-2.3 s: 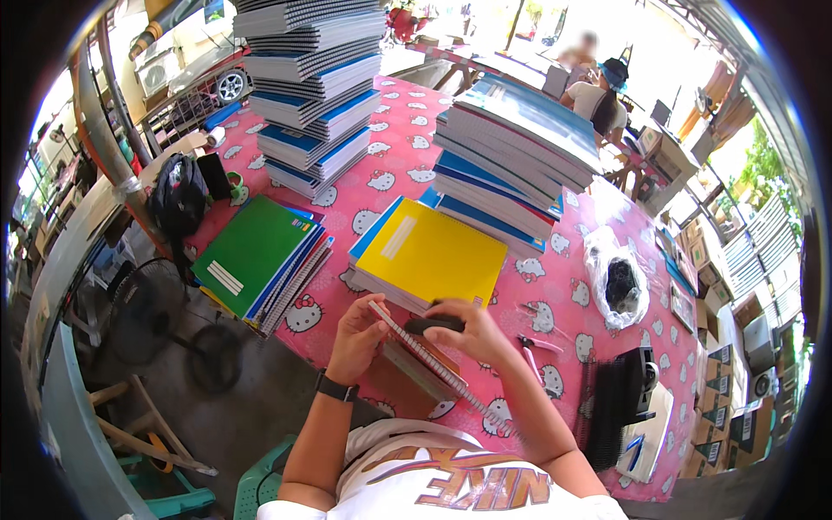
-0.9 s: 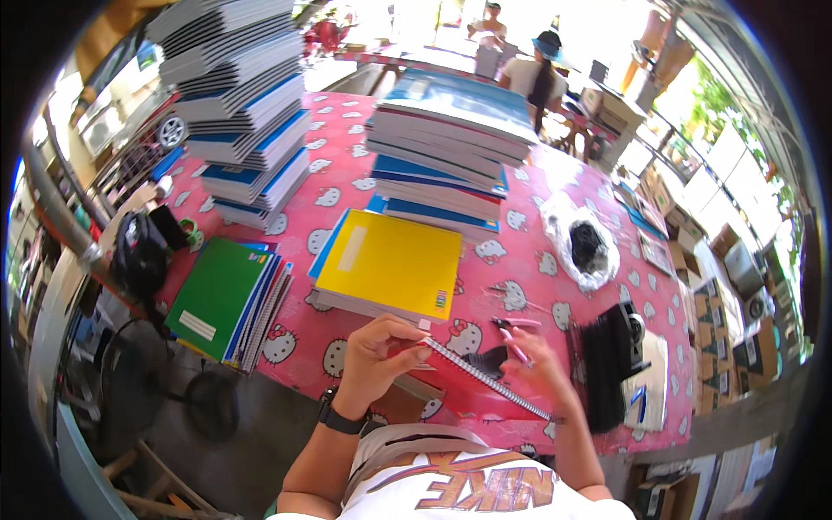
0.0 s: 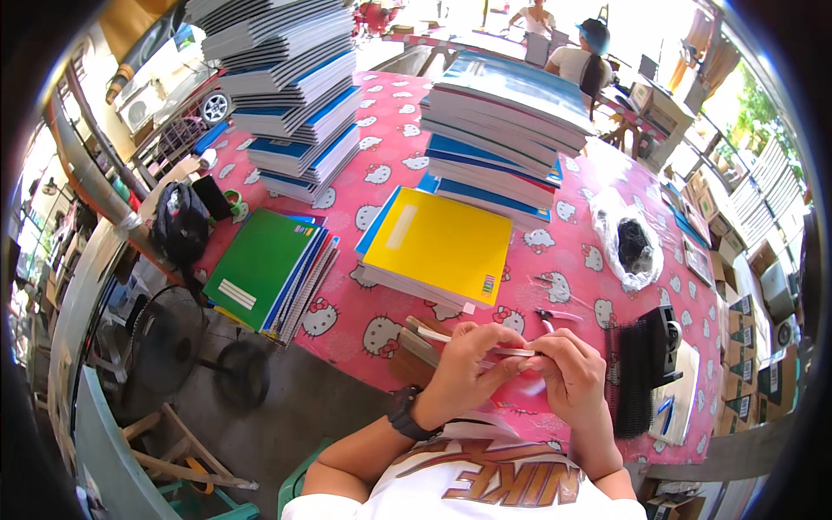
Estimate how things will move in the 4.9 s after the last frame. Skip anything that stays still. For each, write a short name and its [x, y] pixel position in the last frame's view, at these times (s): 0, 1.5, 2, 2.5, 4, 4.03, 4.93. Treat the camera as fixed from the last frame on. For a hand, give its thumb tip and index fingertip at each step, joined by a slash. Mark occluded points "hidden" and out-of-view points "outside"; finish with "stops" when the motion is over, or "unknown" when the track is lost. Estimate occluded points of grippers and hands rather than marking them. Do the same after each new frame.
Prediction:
red spiral notebook: [514, 390] [260, 262] stops
yellow notebook: [439, 244] [439, 244] [443, 241] [442, 240] [446, 238] [445, 235] [468, 333]
left hand: [516, 357]/[516, 344] [449, 300]/[456, 274] [449, 296]/[449, 281] [450, 290]/[451, 277] [446, 269]/[442, 260] [444, 269]/[441, 259] [387, 297]/[390, 274]
right hand: [522, 358]/[533, 348] [509, 374]/[510, 357] [522, 371]/[523, 355] [513, 345]/[513, 332] [486, 270]/[484, 265] [484, 272]/[484, 264] [511, 392]/[511, 379]

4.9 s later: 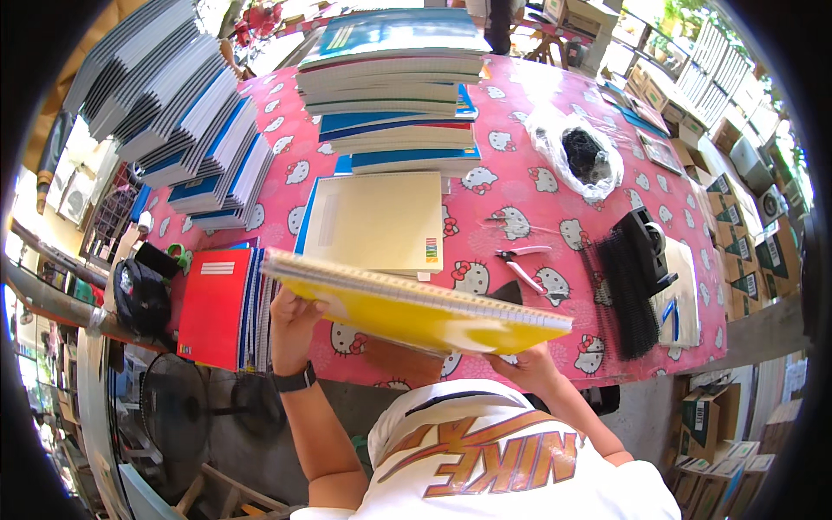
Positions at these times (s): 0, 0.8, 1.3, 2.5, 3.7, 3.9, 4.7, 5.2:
yellow notebook: [416, 312] [419, 353] [377, 330] [451, 335] [402, 314] stops
black spiral binding coil: hidden hidden hidden [561, 330] [542, 355] [546, 351] [540, 345] [538, 361]
left hand: [325, 302]/[319, 279] [325, 322]/[324, 311] [327, 318]/[324, 301] [457, 338]/[460, 316] [473, 343]/[480, 331] [475, 346]/[482, 339] [467, 362]/[476, 361] [470, 353]/[481, 350]
right hand: [489, 354]/[483, 341] [494, 371]/[492, 354] [499, 337]/[493, 322] [549, 305]/[553, 262] [505, 347]/[500, 331] [507, 341]/[503, 327] [499, 363]/[495, 353] [504, 363]/[498, 352]

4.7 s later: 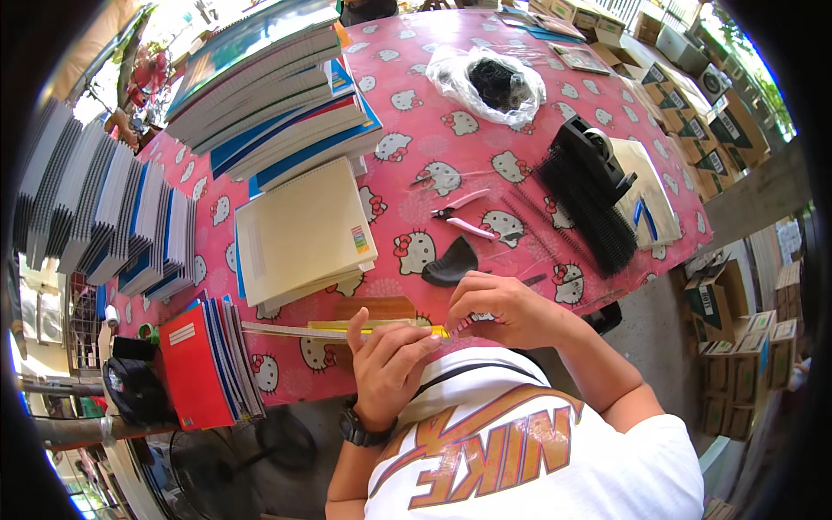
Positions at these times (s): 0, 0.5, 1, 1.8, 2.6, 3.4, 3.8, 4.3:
yellow notebook: [341, 330] [342, 329] [341, 334] [347, 328] [420, 326] [428, 330] [413, 326] [405, 331]
black rubber pad: [450, 264] [450, 264] [450, 264] [534, 291] [473, 302] [554, 289] stops
black spiral binding coil: [501, 302] [504, 319] [506, 347] [528, 329] [512, 333] [485, 299] [526, 375] [538, 384]
left hand: [430, 344]/[437, 341] [429, 334]/[437, 329] [445, 351]/[444, 337] [439, 338]/[435, 327] [423, 343]/[417, 325] [430, 342]/[424, 330] [411, 338]/[411, 322] [413, 336]/[410, 328]
right hand: [463, 335]/[453, 327] [469, 332]/[456, 325] [465, 352]/[465, 338] [580, 287]/[493, 287] [466, 306]/[415, 287] [451, 265]/[437, 249] [429, 347]/[430, 327] [429, 344]/[437, 330]

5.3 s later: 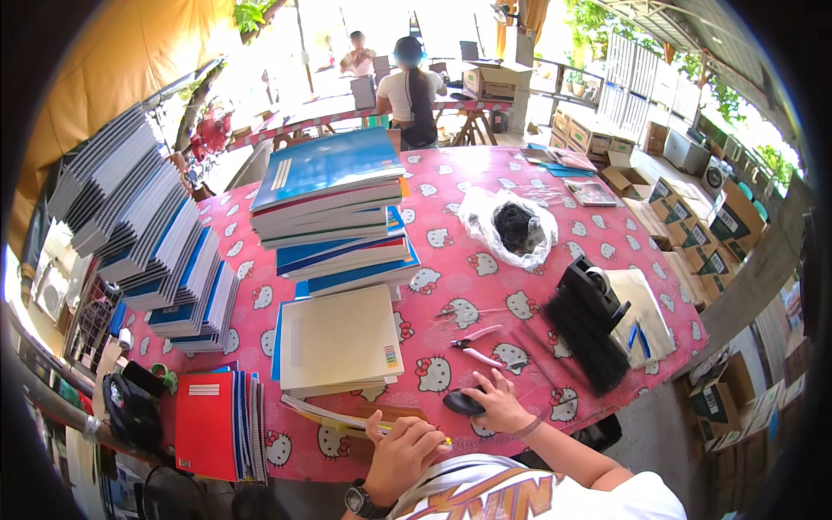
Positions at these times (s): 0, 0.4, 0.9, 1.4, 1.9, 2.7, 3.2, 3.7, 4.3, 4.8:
black rubber pad: [463, 403] [465, 400] [463, 400] [458, 406] [465, 415] [465, 419] [452, 413] [435, 401] [405, 418] [418, 428]
black spiral binding coil: [514, 435] [500, 433] [511, 437] [503, 442] [503, 437] [500, 444] [461, 438] [468, 436] [461, 438] [470, 445]
left hand: [445, 447]/[440, 437] [445, 445]/[443, 435] [442, 438]/[438, 432] [426, 434]/[426, 422] [434, 440]/[430, 429] [416, 435]/[413, 424] [415, 436]/[393, 425] [399, 433]/[372, 416] [393, 433]/[367, 417] [390, 405]/[391, 391]
right hand: [470, 419]/[465, 389] [459, 423]/[458, 396] [460, 418]/[457, 393] [459, 426]/[447, 398] [483, 430]/[449, 405] [481, 428]/[444, 414] [462, 427]/[444, 415] [436, 421]/[421, 407] [426, 401]/[409, 408] [451, 445]/[426, 429]

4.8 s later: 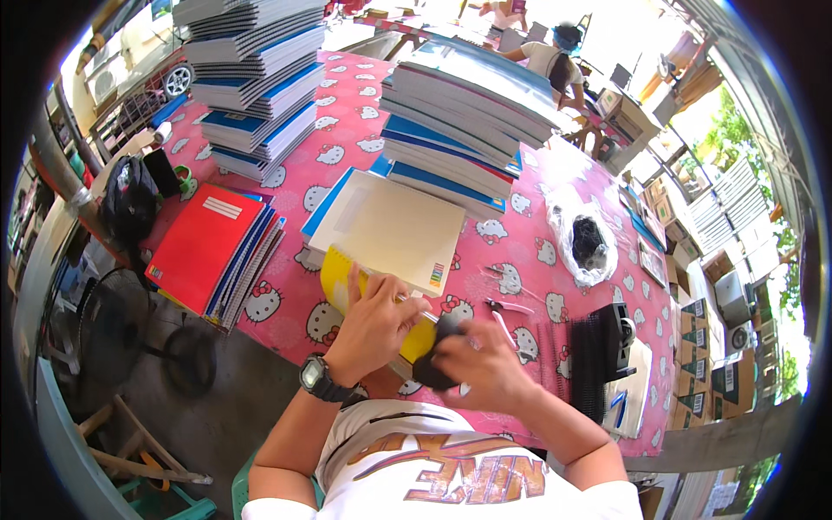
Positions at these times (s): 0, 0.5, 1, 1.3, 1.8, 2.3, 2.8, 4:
yellow notebook: [380, 309] [375, 333] [379, 335] [382, 337] [392, 335] [391, 338] [394, 336] [402, 336]
black rubber pad: [439, 357] [454, 386] [437, 347] [427, 318] [428, 303] [419, 305] [414, 288] [375, 266]
black spiral binding coil: [478, 401] [490, 413] [470, 392] [457, 385] [458, 372] [452, 375] [444, 363] [413, 337]
left hand: [419, 321]/[429, 308] [397, 358]/[388, 337] [402, 353]/[394, 322] [402, 352]/[383, 294] [389, 328]/[356, 264] [344, 297]/[323, 257] [347, 296]/[326, 257] [340, 292]/[329, 260]
right hand: [449, 392]/[439, 364] [479, 412]/[443, 373] [449, 361]/[425, 342] [442, 344]/[420, 328] [431, 312]/[420, 302] [422, 318]/[410, 304] [412, 306]/[400, 293] [377, 283]/[366, 272]

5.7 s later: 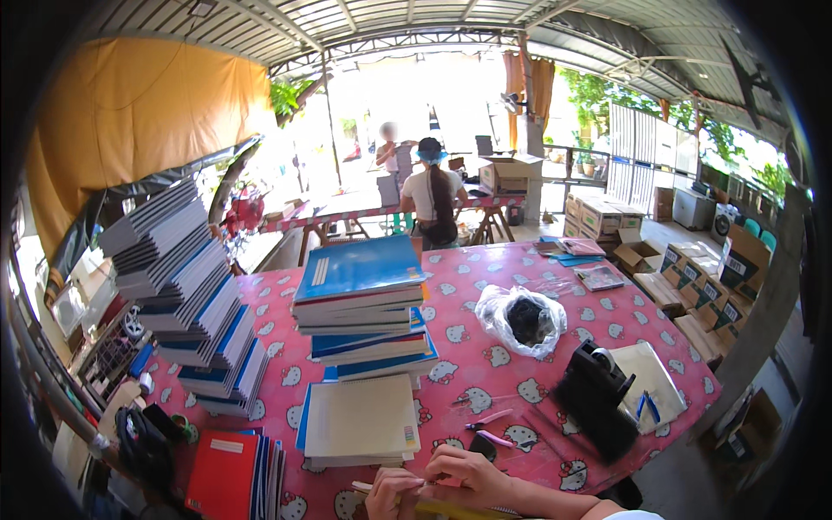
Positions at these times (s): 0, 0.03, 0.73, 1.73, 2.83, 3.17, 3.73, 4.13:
yellow notebook: [442, 507] [442, 509] outside [226, 476] stops
cream notebook: [361, 416] [361, 416] [361, 416] [361, 416] [394, 447] [419, 475] [431, 484] [383, 493]
black rubber pad: [482, 447] [482, 447] [482, 447] [475, 458] [461, 449] stops
black spiral binding coil: hidden hidden [400, 518] [257, 479] stops
left hand: [417, 487]/[417, 480] [418, 487]/[418, 480] [387, 496]/[380, 487] [263, 481]/[246, 474] [385, 475]/[373, 455] [346, 461]/[343, 441] [357, 469]/[355, 446] [334, 488]/[330, 472]
right hand: [425, 492]/[426, 478] [426, 492]/[427, 479] [457, 471]/[451, 420] [481, 462]/[472, 447] [445, 454]/[438, 451] [461, 513]/[454, 498] outside/[458, 516] [444, 505]/[439, 486]

